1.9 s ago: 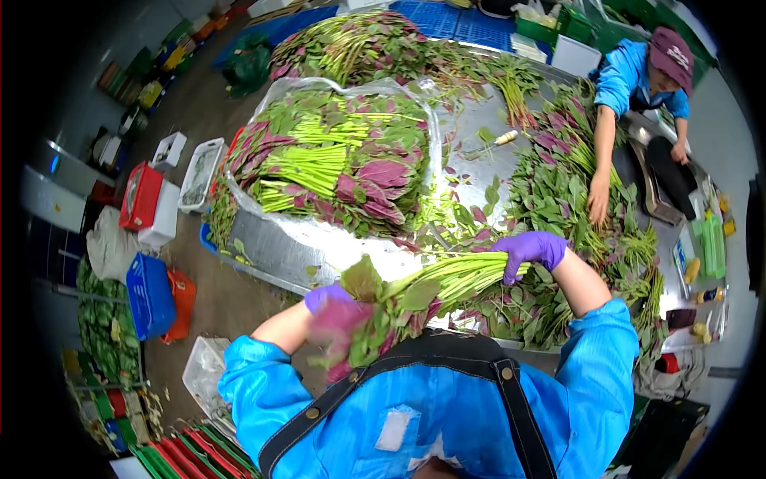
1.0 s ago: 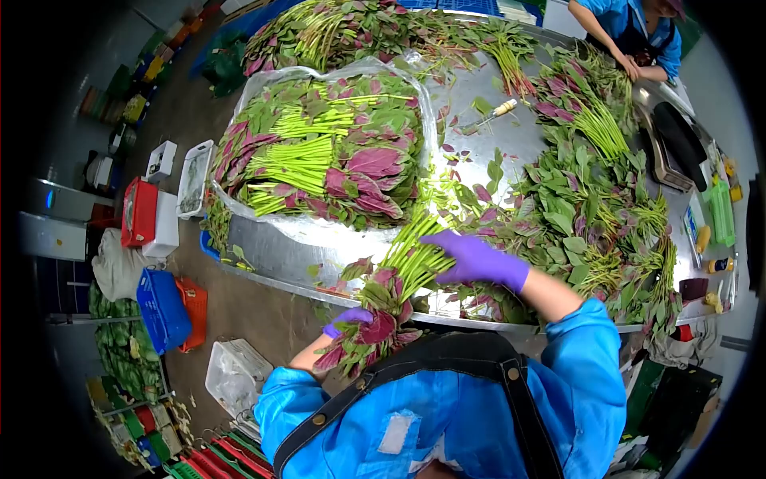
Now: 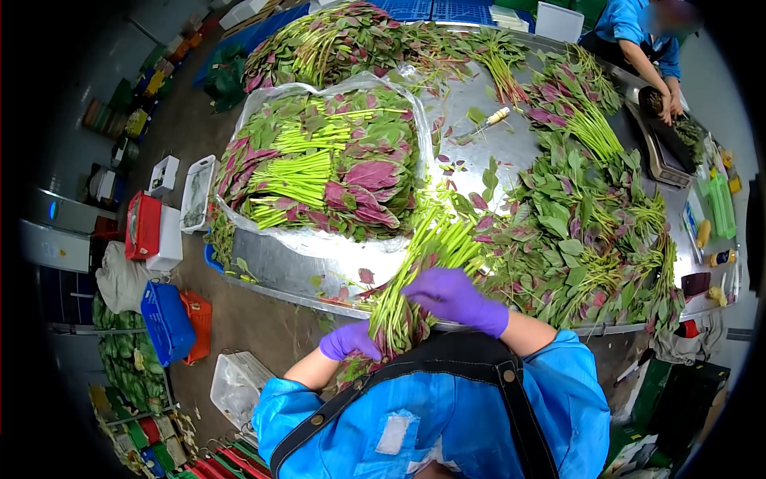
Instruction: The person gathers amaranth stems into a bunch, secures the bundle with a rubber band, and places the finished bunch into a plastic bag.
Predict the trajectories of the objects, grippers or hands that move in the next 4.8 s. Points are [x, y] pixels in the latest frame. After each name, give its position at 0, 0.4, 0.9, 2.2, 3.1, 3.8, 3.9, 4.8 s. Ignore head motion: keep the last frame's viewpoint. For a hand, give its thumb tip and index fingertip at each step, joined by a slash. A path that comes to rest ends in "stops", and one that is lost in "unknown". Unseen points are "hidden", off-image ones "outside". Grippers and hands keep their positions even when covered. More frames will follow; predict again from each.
large amaranth bunch: [407, 287] [405, 288] [404, 295] [423, 301] [424, 297] [415, 289] [409, 293] hidden
left hand: [375, 361]/[411, 329] [386, 361]/[411, 315] [381, 364]/[409, 315] [390, 368]/[419, 326] [381, 369]/[414, 326] unknown
right hand: [419, 294]/[410, 278] [413, 313]/[421, 244] [451, 278]/[452, 232] [470, 251]/[467, 213] [485, 262]/[489, 251] [449, 308]/[430, 276] [430, 313]/[421, 279] [516, 256]/[520, 222]

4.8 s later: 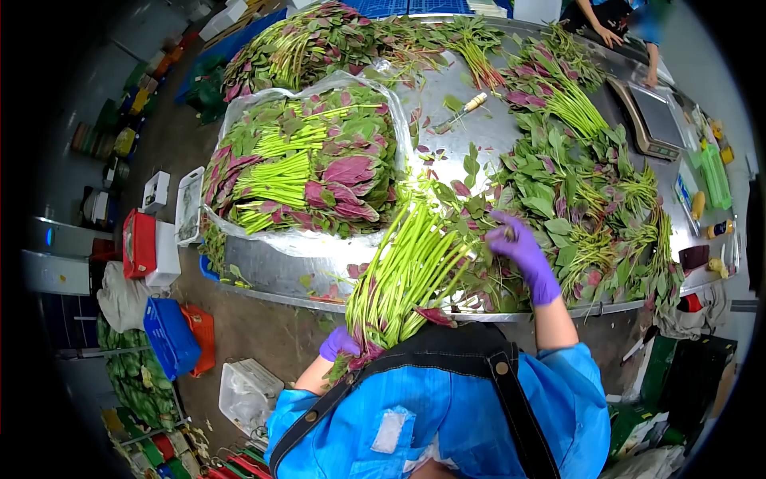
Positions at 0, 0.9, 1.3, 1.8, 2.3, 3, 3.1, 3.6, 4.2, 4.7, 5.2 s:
large amaranth bunch: hidden [403, 310] [396, 336] [449, 232] [453, 218] [443, 213] [442, 212] [440, 208] [445, 212] [441, 211] [437, 212]
right hand: [498, 238]/[500, 205] [514, 249]/[505, 228] [435, 315]/[406, 301] [491, 310]/[481, 289] [461, 280]/[472, 248] [446, 222]/[448, 217] [453, 243]/[453, 238] [430, 229]/[440, 226] [432, 278]/[439, 271] [445, 225]/[443, 211] [440, 213]/[443, 193]

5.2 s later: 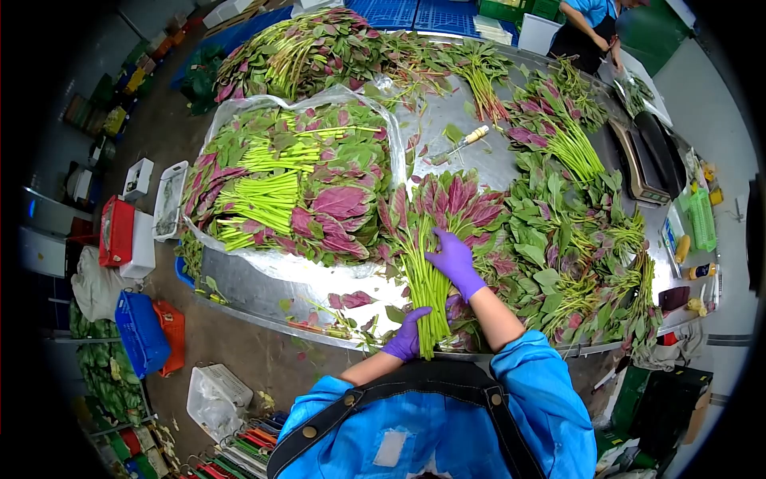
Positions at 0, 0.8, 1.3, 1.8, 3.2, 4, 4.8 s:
large amaranth bunch: [427, 251] [431, 251] [433, 250] [433, 250] [438, 253] [434, 252] [515, 155]
left hand: [431, 310]/[449, 299] [436, 317]/[450, 302] [438, 318]/[449, 302] [438, 319]/[444, 305] [449, 322]/[448, 305] [435, 312]/[449, 301] [513, 235]/[484, 176]
right hand: [430, 252]/[435, 231] [435, 246]/[444, 227] [472, 334]/[467, 331] [451, 306]/[454, 303] [437, 299]/[439, 292] [451, 252]/[459, 235] [492, 202]/[488, 182]

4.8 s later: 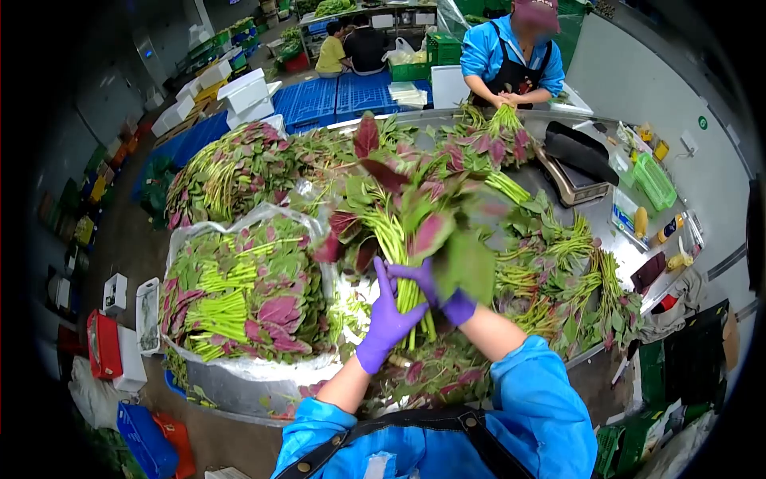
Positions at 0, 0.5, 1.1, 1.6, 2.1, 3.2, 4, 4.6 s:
large amaranth bunch: [405, 234] [457, 200] stops
amaranth bunch with green stems: [213, 314] [213, 314] [213, 314] [202, 314] [195, 301] [201, 312] [153, 364] [304, 403]
left hand: [422, 303]/[380, 262] [413, 327]/[399, 305] [330, 340]/[320, 322] [224, 357]/[215, 348] [198, 342]/[198, 329] [195, 312]/[203, 296] [180, 374]/[163, 348] [348, 425]/[349, 408]
right hand: [396, 281]/[390, 264] [476, 203]/[476, 196] [303, 272]/[288, 253] [216, 335]/[199, 295] [203, 311]/[196, 286] [203, 290]/[193, 264] [194, 350]/[179, 315] [362, 407]/[345, 396]

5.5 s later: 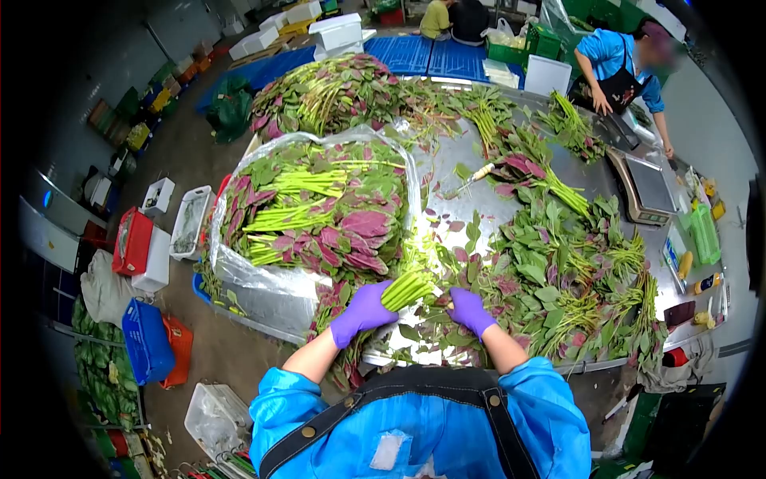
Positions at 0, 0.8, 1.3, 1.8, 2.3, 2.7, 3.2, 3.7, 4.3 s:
amaranth bunch with green stems: [369, 311] [376, 311] [359, 331] [354, 316] [450, 238] [448, 261] [451, 262] [462, 267] [507, 260]
small knife with a pale handle: [442, 298] [440, 289] [475, 311] hidden hidden hidden hidden hidden hidden
left hand: [396, 317]/[400, 286] [397, 317]/[397, 298] [417, 353]/[421, 332] [411, 328]/[418, 306] [441, 292]/[445, 269] [451, 292]/[457, 291] [452, 295]/[456, 289] [439, 298]/[445, 294] [427, 282]/[429, 279]
right hand: [448, 306]/[452, 293] [445, 302]/[453, 293] [418, 353]/[415, 311] [425, 344]/[401, 292] [448, 301]/[449, 287] [446, 305]/[443, 298] [447, 307]/[443, 296] [450, 312]/[448, 302] [513, 322]/[503, 302]

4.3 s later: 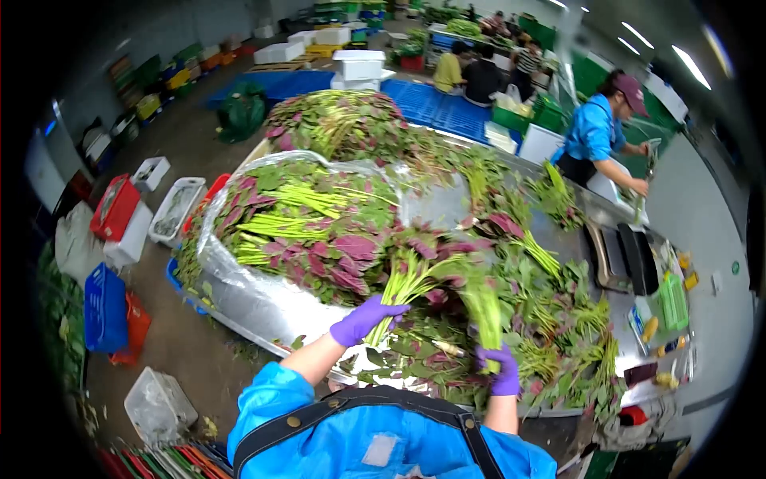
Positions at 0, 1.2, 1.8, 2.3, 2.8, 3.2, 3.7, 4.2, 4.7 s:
amaranth bunch with green stems: [479, 299] [409, 318] [403, 359] [374, 336] [376, 338] [371, 333] [377, 360] [388, 356] [387, 348]
small amaranth bunch: [407, 281] [306, 226] stops
left hand: [405, 306]/[407, 305] [404, 288]/[421, 261] [377, 393]/[401, 373] [359, 369]/[379, 354] [355, 373]/[379, 352] [348, 367]/[366, 350] [340, 393]/[370, 372] [349, 387]/[380, 363] [355, 380]/[384, 361]
right hand: [478, 354]/[470, 337] [446, 373]/[438, 347] [468, 353]/[452, 348] [427, 327]/[426, 304] [434, 308]/[434, 303] [394, 328]/[399, 309] [467, 314]/[466, 305] [407, 370]/[398, 335] [476, 329]/[475, 307]

